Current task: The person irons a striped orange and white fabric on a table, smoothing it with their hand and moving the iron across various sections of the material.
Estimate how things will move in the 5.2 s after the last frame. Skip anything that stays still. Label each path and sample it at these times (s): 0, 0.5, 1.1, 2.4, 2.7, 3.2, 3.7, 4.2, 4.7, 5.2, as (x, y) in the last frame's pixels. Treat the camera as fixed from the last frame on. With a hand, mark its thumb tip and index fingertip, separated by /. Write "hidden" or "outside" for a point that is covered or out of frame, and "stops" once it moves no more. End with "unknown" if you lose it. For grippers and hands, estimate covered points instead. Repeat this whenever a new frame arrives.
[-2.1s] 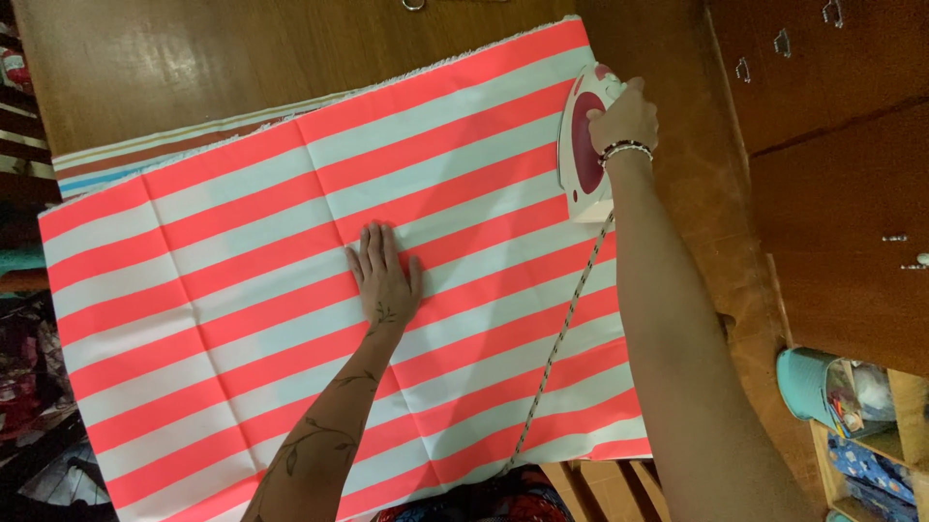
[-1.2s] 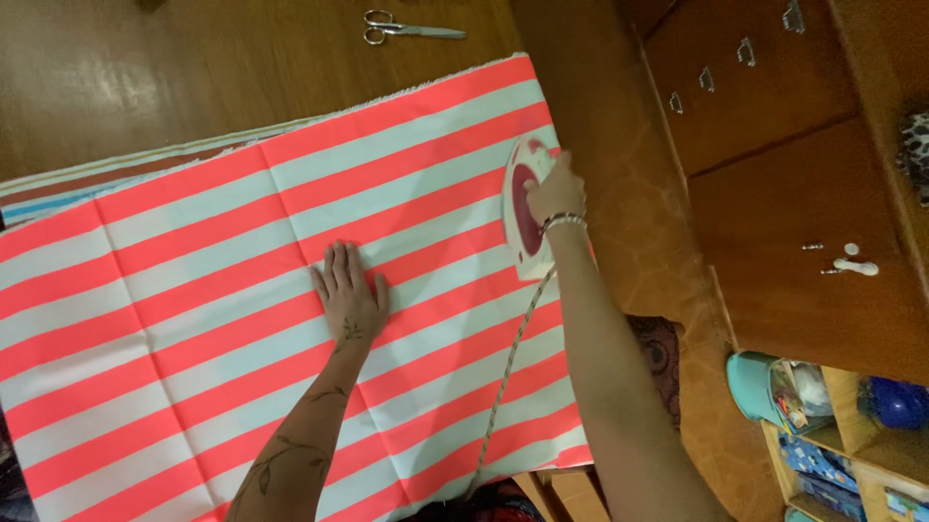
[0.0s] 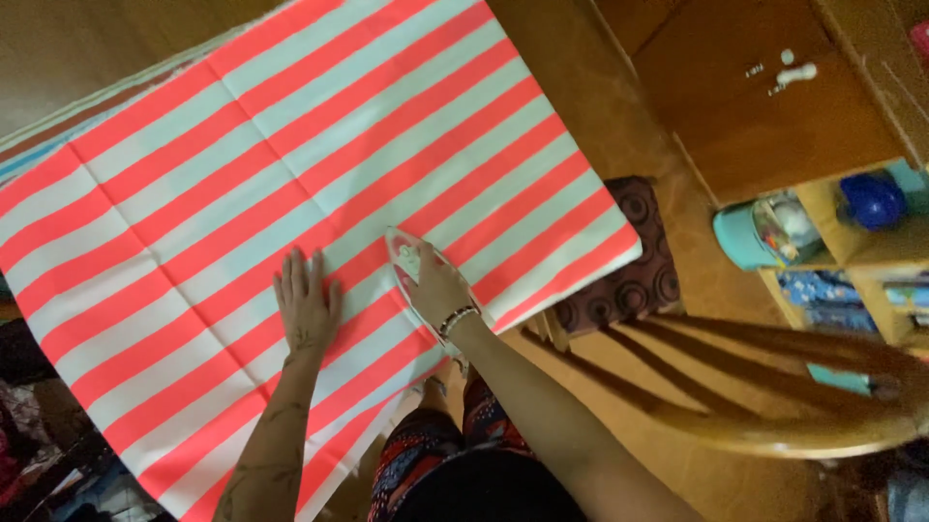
white and maroon clothes iron: (428, 289) (501, 266) (590, 199) (570, 208) (535, 209) (529, 189) (529, 189) (529, 191) (529, 188) (566, 215)
left hand: (338, 283)/(318, 252) (327, 311)/(307, 280) stops
right hand: (404, 279)/(417, 251) (487, 243)/(509, 226) (583, 174)/(617, 160) (573, 168)/(591, 175) (555, 168)/(577, 174) (560, 147)/(581, 159) (559, 147)/(581, 161) (558, 147)/(581, 159) (560, 147)/(581, 157) (569, 176)/(586, 167)

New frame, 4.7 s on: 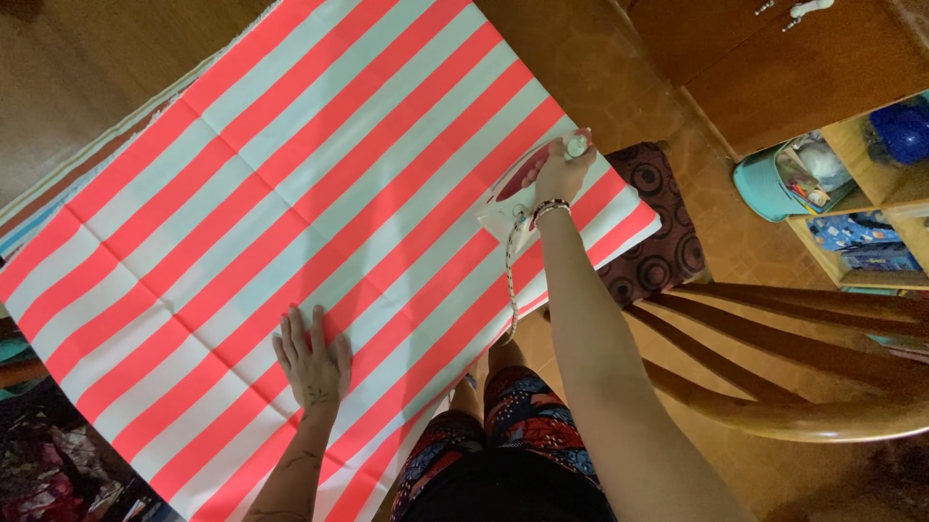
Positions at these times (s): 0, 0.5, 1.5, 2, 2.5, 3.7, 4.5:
white and maroon clothes iron: (533, 187) (575, 209) (595, 218) (519, 287) (426, 345) (364, 332) (349, 300)
left hand: (341, 336)/(316, 307) (341, 338)/(316, 309) (341, 338)/(317, 307) (343, 337)/(317, 310) (321, 362)/(290, 343) (324, 364)/(278, 344) (322, 364)/(280, 342)
right hand: (559, 140)/(584, 146) (574, 169)/(591, 154) (603, 179)/(621, 167) (509, 260)/(527, 230) (394, 341)/(397, 298) (321, 330)/(341, 278) (314, 295)/(317, 253)

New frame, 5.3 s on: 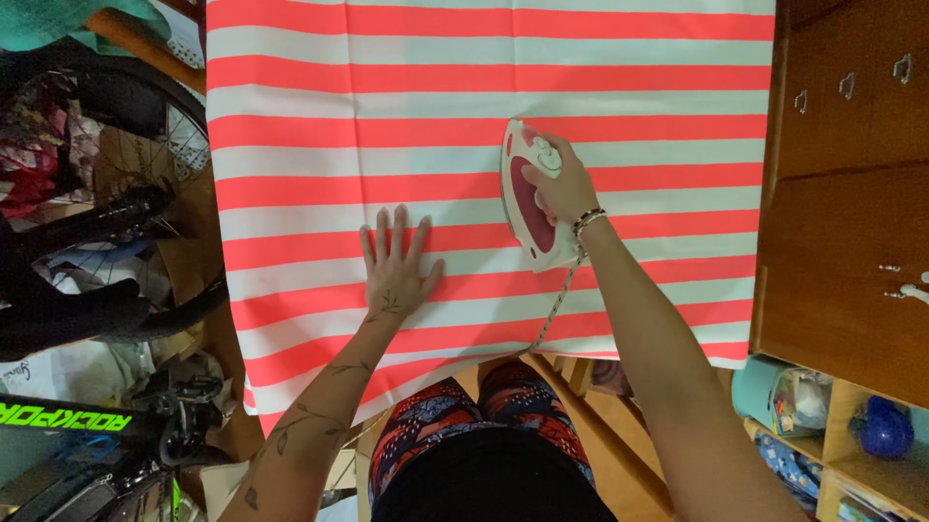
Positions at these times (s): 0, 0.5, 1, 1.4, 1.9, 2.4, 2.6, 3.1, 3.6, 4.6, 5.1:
white and maroon clothes iron: (537, 196) (537, 173) (536, 148) (537, 128) (533, 95) (526, 75) (533, 66) (532, 47) (525, 23) (521, 19) (519, 5)
right hand: (526, 167)/(542, 137) (525, 143)/(540, 118) (527, 111)/(546, 90) (523, 89)/(539, 66) (512, 50)/(536, 32) (519, 25)/(537, 9) (519, 22)/(528, 1) outside outside outside outside

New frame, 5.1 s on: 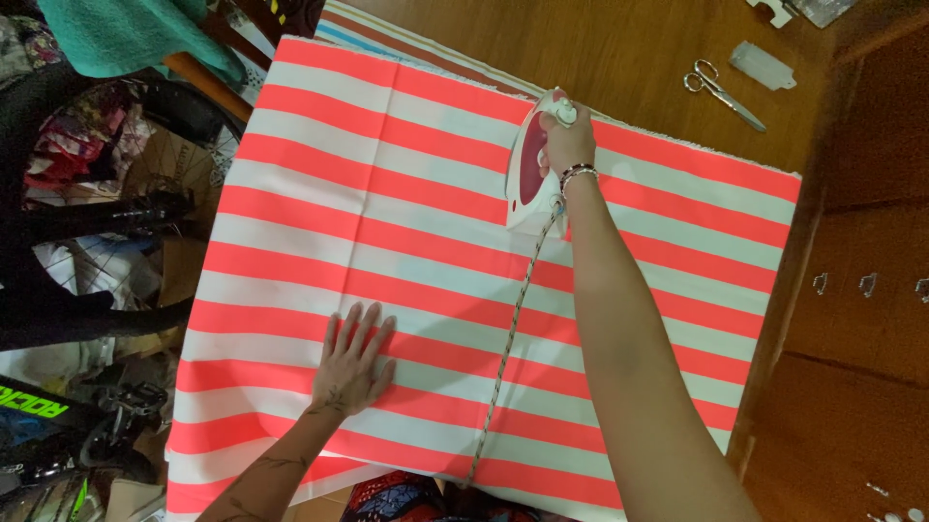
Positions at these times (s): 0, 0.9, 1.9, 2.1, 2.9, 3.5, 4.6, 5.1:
white and maroon clothes iron: (539, 162) (478, 157) (456, 357) (454, 418) outside outside outside outside
orange and white striped fabric: (486, 290) (486, 290) (486, 290) (486, 290) (486, 290) (488, 292) (476, 304) (495, 265)
left hand: (395, 362)/(391, 317) (393, 362)/(399, 318) (391, 359)/(389, 319) (393, 361)/(389, 321) (393, 369)/(393, 326) (302, 504)/(300, 502) (323, 405)/(316, 406) (353, 272)/(357, 278)
right hand: (545, 116)/(561, 108) (465, 114)/(484, 96) (428, 347)/(442, 297) (424, 411)/(443, 353) (504, 515)/(541, 481) outside outside outside

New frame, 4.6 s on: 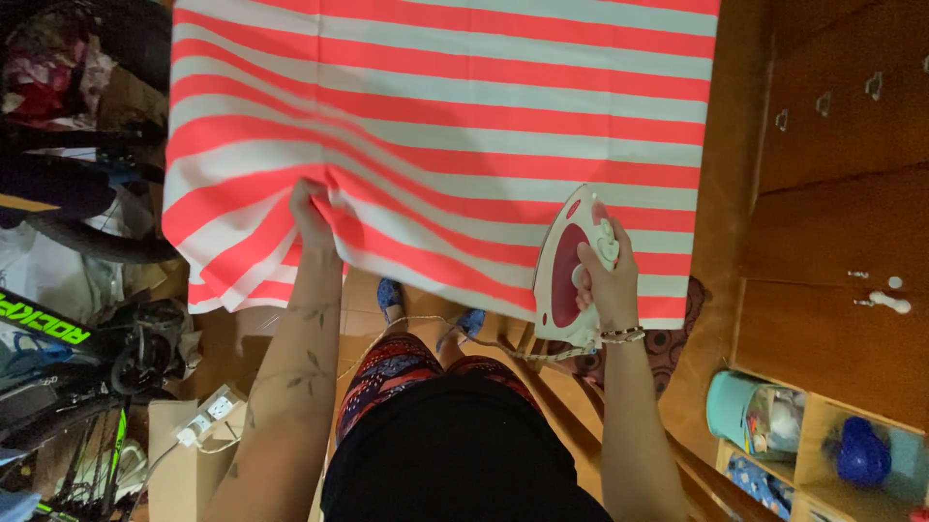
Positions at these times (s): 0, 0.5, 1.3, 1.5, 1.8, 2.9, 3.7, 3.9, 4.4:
white and maroon clothes iron: (575, 270) (574, 254) (490, 233) (476, 229) (477, 206) (468, 212) stops
orange and white striped fabric: (443, 123) (457, 99) (456, 121) (456, 121) (461, 124) (464, 125) (462, 120) (462, 117) (462, 112)
left hand: (314, 199)/(308, 203) (319, 84)/(324, 90) (309, 120)/(307, 136) (319, 114)/(310, 135) (355, 158)/(328, 172) (342, 154)/(317, 160) (390, 234)/(393, 210) (387, 208)/(391, 190) (394, 217)/(406, 213)
right hand: (583, 245)/(610, 221) (586, 230)/(621, 209) (478, 204)/(505, 186) (471, 197)/(499, 182) (441, 194)/(466, 155) (455, 238)/(429, 194) (452, 236)/(435, 194) (446, 234)/(439, 191) (442, 231)/(441, 190)

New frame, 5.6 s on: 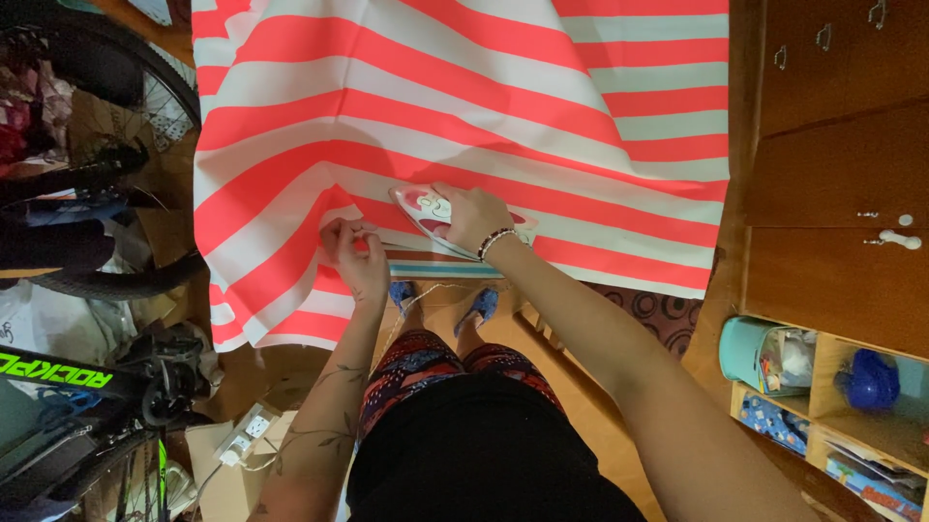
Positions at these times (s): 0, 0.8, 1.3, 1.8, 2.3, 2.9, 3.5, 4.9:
white and maroon clothes iron: (459, 220) (484, 202) (526, 181) (513, 224) (638, 245) (677, 287) (664, 311) (694, 320)
orange and white striped fabric: (467, 123) (471, 123) (475, 127) (478, 126) (480, 127) (485, 120) (486, 126) (490, 111)
left hand: (368, 235)/(372, 229) (383, 239)/(363, 209) (385, 240)/(367, 210) (389, 239)/(370, 205) (389, 242)/(372, 206) (424, 250)/(438, 229) (473, 245)/(485, 230) (567, 67)/(589, 38)
right hand: (431, 234)/(434, 186) (462, 213)/(464, 168) (503, 187)/(515, 138) (492, 238)/(492, 188) (609, 242)/(634, 202) (675, 268)/(698, 256) (651, 294)/(682, 272) (687, 305)/(719, 286)

